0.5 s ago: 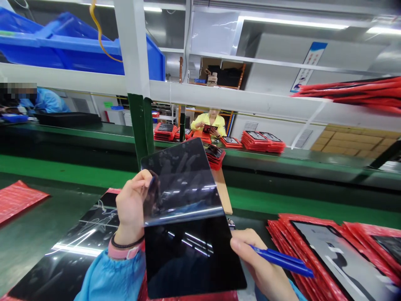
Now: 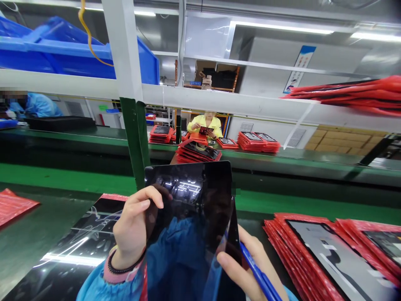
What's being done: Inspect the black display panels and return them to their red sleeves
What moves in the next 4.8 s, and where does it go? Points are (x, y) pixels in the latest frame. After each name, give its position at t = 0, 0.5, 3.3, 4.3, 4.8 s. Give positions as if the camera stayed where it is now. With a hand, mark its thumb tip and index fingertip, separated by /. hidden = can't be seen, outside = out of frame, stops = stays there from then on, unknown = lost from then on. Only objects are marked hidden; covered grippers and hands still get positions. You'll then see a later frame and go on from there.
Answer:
black display panel: (191, 238) (194, 239) (241, 241) (223, 243) (226, 244)
blue pen: (260, 276) (247, 258) (303, 219) (283, 224) (290, 230)
left hand: (151, 202)/(159, 210) (154, 206)/(163, 215) (205, 272)/(185, 222) (190, 244)/(188, 186) (188, 203)/(188, 180)
right hand: (216, 252)/(213, 218) (213, 252)/(261, 213) (278, 231)/(299, 234) (261, 205)/(269, 214) (256, 205)/(263, 199)

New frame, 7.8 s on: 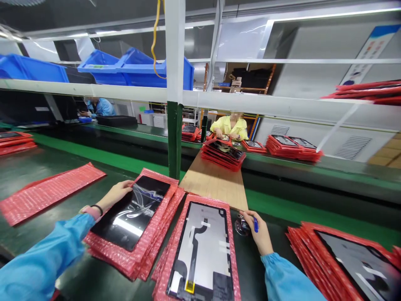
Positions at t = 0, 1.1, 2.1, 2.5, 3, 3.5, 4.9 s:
black display panel: (203, 251) (202, 254) (204, 247) (216, 221) (227, 195) (222, 195) (244, 189)
blue pen: (255, 223) (244, 272) (253, 258) (304, 257) (308, 243) (289, 220) (283, 233)
left hand: (137, 186)/(138, 185) (182, 227)/(183, 218) (203, 232)/(204, 218) (209, 202)/(207, 189) (216, 184)/(212, 173) (209, 176)/(207, 168) (215, 189)/(218, 193)
right hand: (245, 211)/(244, 213) (215, 259)/(230, 275) (235, 240)/(234, 257) (275, 222)/(266, 217) (256, 205)/(255, 199) (250, 193)/(248, 187) (261, 212)/(258, 189)

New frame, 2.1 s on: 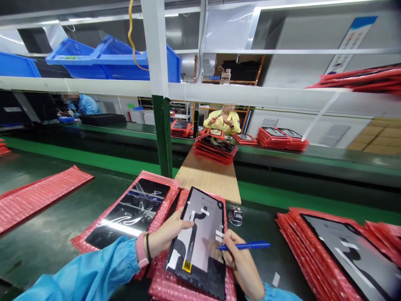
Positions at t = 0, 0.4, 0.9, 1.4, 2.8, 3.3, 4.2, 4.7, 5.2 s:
black display panel: (199, 240) (210, 214) (219, 188) (214, 188) (235, 181) (226, 184) (203, 169) (205, 177) (198, 187)
blue pen: (244, 246) (290, 240) (293, 227) (276, 207) (270, 220) (270, 223) (247, 215) (248, 221) (260, 229)
left hand: (196, 226)/(197, 212) (200, 196)/(199, 183) (205, 178)/(202, 167) (199, 171)/(197, 163) (205, 183)/(208, 187) (180, 166)/(181, 164) (162, 161)/(163, 161) (163, 162)/(164, 162) unknown
right hand: (227, 231)/(227, 246) (264, 210)/(255, 206) (245, 195)/(244, 190) (240, 184)/(238, 179) (250, 202)/(247, 180) (248, 202)/(245, 180) (225, 209)/(238, 174) (222, 205)/(224, 183) (229, 206)/(225, 194)

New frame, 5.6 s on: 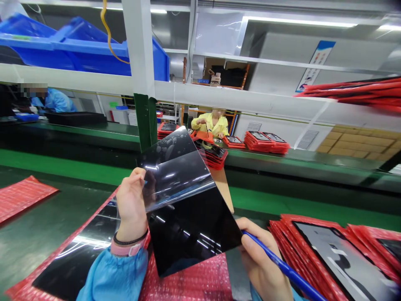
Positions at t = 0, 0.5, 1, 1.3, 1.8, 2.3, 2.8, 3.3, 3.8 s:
black display panel: (188, 202) (198, 229) (199, 231) (202, 227) (203, 224) (211, 232) (216, 230) (243, 240) (245, 236)
blue pen: (282, 266) (280, 263) (257, 259) (252, 253) (267, 258) (285, 269) (296, 258) (306, 247) (315, 238)
left hand: (140, 174)/(138, 182) (157, 181)/(168, 188) (164, 189)/(172, 193) (163, 195)/(172, 197) (169, 199)/(177, 205) (180, 211)/(188, 220) (182, 213)/(194, 222) (197, 227)/(199, 202) (209, 242)/(179, 200)
right hand: (242, 234)/(234, 224) (237, 226)/(233, 211) (216, 247)/(229, 202) (218, 242)/(262, 213) (229, 244)/(238, 244) (242, 241)/(241, 256) (256, 246)/(244, 256) (266, 233)/(287, 263) (281, 221)/(300, 233)

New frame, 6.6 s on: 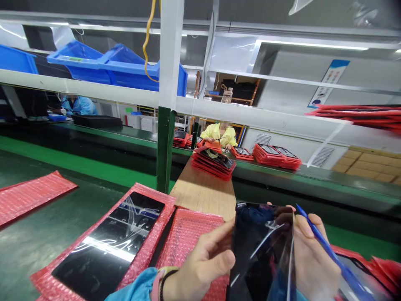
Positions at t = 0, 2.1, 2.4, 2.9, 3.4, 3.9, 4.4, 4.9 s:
black display panel: (263, 259) hidden (113, 248) (115, 244) (117, 240) stops
black display panel: hidden outside outside outside (209, 292) (209, 295) outside (248, 289)
blue pen: hidden (262, 258) (252, 243) (275, 276) outside outside (251, 299) outside
red bubble-wrap sleeve: (191, 242) hidden (117, 257) (117, 250) (116, 244) stops

